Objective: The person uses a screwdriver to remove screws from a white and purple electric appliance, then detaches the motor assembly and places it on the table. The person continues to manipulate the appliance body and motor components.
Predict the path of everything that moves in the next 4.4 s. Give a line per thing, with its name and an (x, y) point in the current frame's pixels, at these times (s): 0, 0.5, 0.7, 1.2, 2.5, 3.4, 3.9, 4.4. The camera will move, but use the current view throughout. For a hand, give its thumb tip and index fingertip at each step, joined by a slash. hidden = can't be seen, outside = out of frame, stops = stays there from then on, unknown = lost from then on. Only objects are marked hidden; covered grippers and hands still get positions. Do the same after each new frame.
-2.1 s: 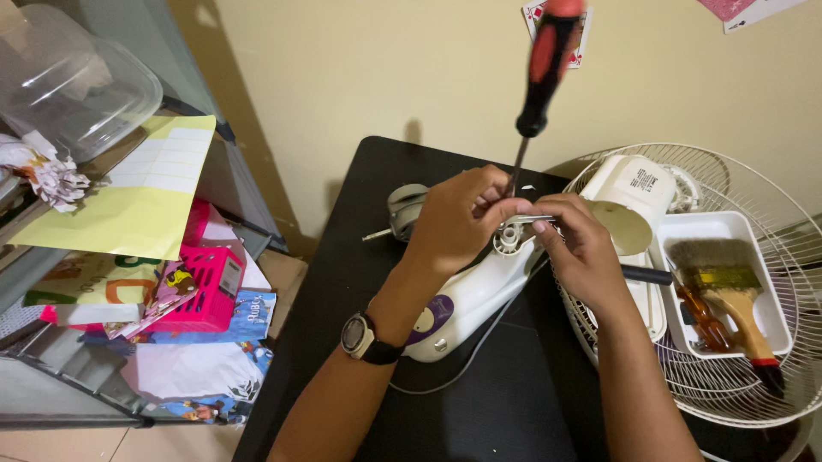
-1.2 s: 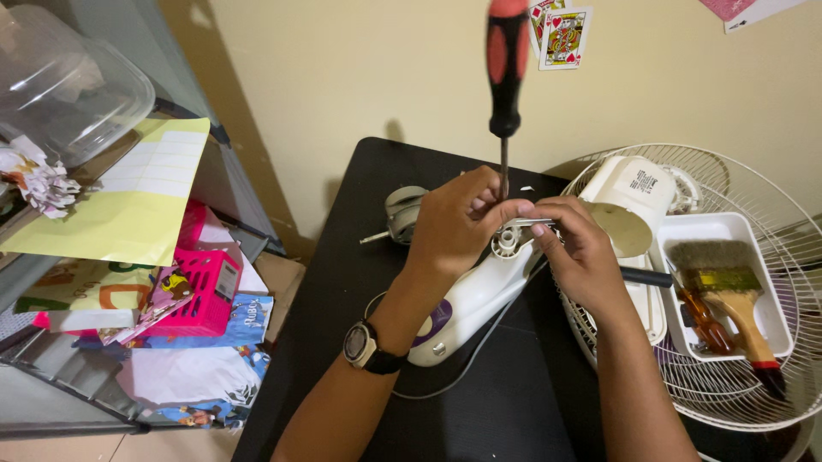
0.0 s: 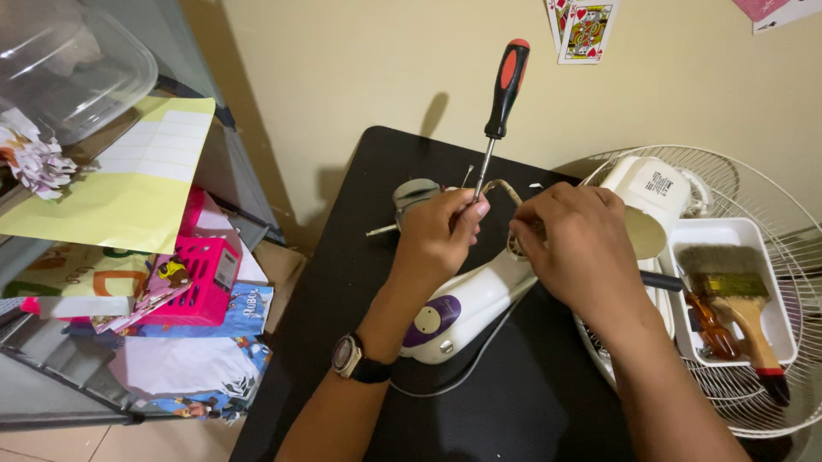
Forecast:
red and black screwdriver: (497, 124) (501, 127) (500, 126) (509, 130) (542, 97) (535, 102) (535, 106) (527, 124)
left hand: (484, 204)/(485, 208) (488, 208)/(488, 203) (490, 206)/(491, 204) (495, 211)/(496, 207) (534, 191)/(532, 187) (534, 191)/(531, 187) (541, 196)/(535, 192) (542, 206)/(527, 197)
right hand: (515, 231)/(522, 221) (518, 229)/(528, 221) (520, 234)/(525, 221) (515, 231)/(531, 224) (551, 224)/(544, 210) stops

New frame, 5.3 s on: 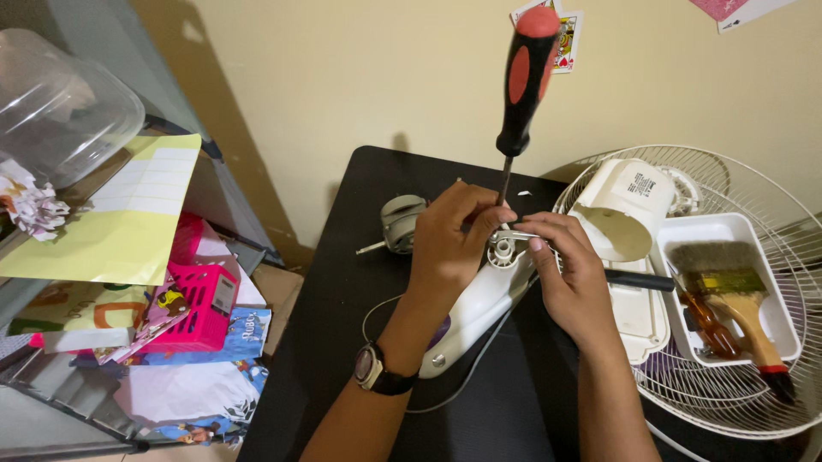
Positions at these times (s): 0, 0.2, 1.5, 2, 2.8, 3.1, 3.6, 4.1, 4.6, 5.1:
red and black screwdriver: (514, 135) (498, 133) (466, 141) (468, 144) (488, 147) (504, 155) (482, 157) (460, 154) (445, 152) (427, 150)
left hand: (512, 208)/(500, 208) (511, 206)/(493, 208) (515, 211)/(497, 200) (491, 199)/(501, 192) (504, 199)/(506, 202) (515, 211)/(505, 206) (513, 212)/(499, 209) (510, 208)/(496, 209) (506, 206)/(495, 205) (503, 203)/(493, 202)
right hand: (531, 240)/(521, 227) (530, 241)/(520, 227) (499, 239)/(503, 217) (498, 236)/(500, 223) (532, 239)/(523, 221) (530, 240)/(525, 220) (527, 240)/(524, 220) (524, 241)/(522, 220) (523, 240)/(518, 219) (516, 243)/(510, 218)

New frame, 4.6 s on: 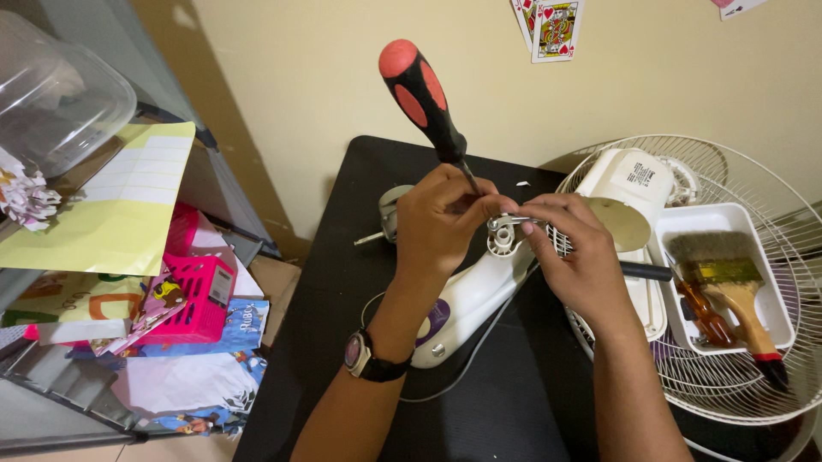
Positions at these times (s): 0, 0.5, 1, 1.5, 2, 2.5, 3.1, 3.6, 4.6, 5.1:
red and black screwdriver: (446, 141) (427, 138) (419, 144) (407, 142) (398, 111) (482, 139) (505, 152) (520, 162) (514, 159) (513, 160)
left hand: (507, 195)/(496, 195) (503, 193)/(493, 192) (501, 190)/(490, 192) (489, 188)/(486, 189) (458, 165)/(460, 195) (472, 188)/(472, 216) (497, 233)/(496, 214) (497, 240)/(495, 221) (494, 225)/(491, 224) (494, 224)/(490, 225)
right hand: (523, 230)/(518, 209) (516, 233)/(510, 208) (500, 236)/(501, 218) (494, 229)/(496, 215) (541, 225)/(545, 215) (533, 240)/(534, 225) (542, 233)/(538, 220) (535, 231)/(540, 228) (538, 212)/(538, 204) (532, 214)/(530, 205)

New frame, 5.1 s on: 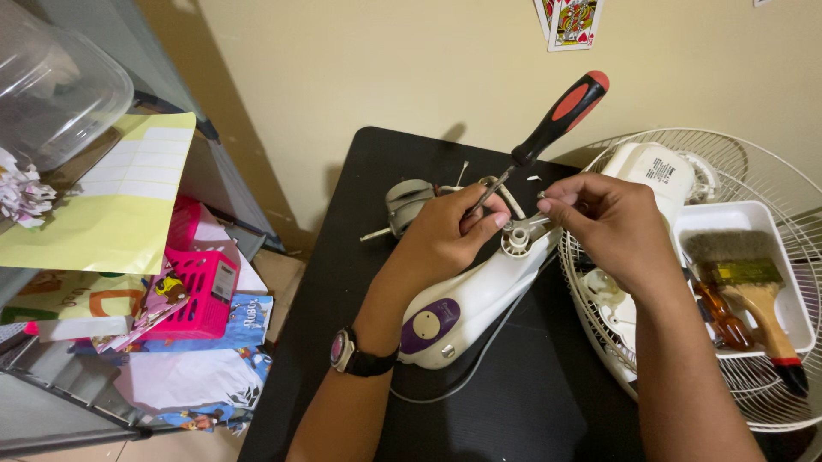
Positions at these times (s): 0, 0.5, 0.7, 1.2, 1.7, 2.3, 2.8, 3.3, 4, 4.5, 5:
small metal screw: (542, 195) (545, 196) (549, 193) (537, 206) (522, 215) (530, 217) (555, 208) (537, 214) (510, 225) stops
right hand: (546, 207)/(544, 198) (547, 208)/(552, 193) (553, 205)/(559, 189) (535, 214)/(539, 197) (528, 220)/(531, 206) (543, 224)/(544, 210) (563, 213)/(567, 198) (543, 216)/(545, 203) (533, 223)/(515, 214) (536, 226)/(523, 215) (555, 221)/(549, 201)

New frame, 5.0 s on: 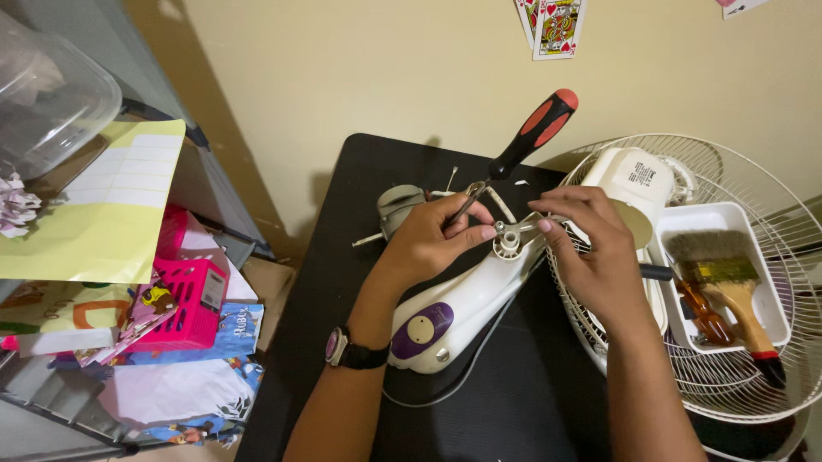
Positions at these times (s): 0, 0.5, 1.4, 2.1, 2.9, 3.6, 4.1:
red and black screwdriver: (506, 162) (506, 162) (508, 162) (508, 161) (535, 103) (498, 107) (497, 112)
left hand: (494, 235)/(490, 224) (494, 235)/(488, 225) (493, 223)/(487, 222) (490, 219)/(489, 222) (524, 175)/(527, 169) (504, 177)/(509, 175) (509, 180)/(512, 176)
right hand: (540, 223)/(534, 204) (547, 229)/(541, 215) (551, 224)/(559, 205) (556, 225)/(551, 215) (553, 226)/(547, 216) stops

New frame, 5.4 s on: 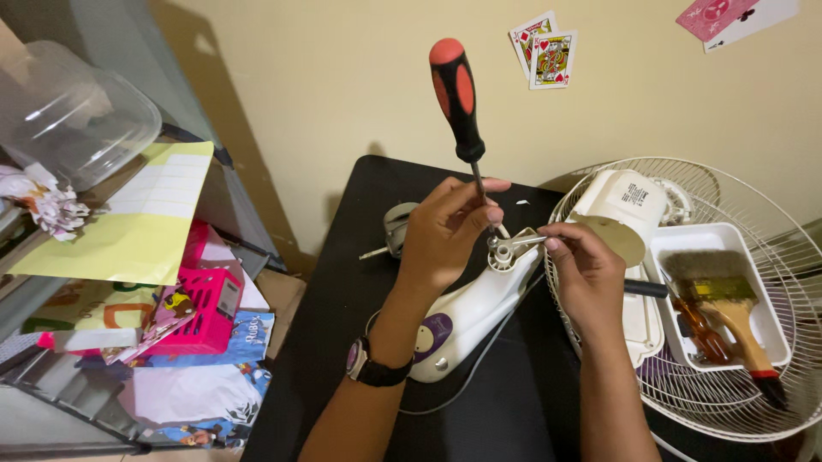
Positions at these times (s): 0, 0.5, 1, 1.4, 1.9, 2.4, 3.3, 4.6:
red and black screwdriver: (467, 142) (463, 137) (475, 137) (505, 143) (498, 149) (499, 139) (469, 132) (489, 153)

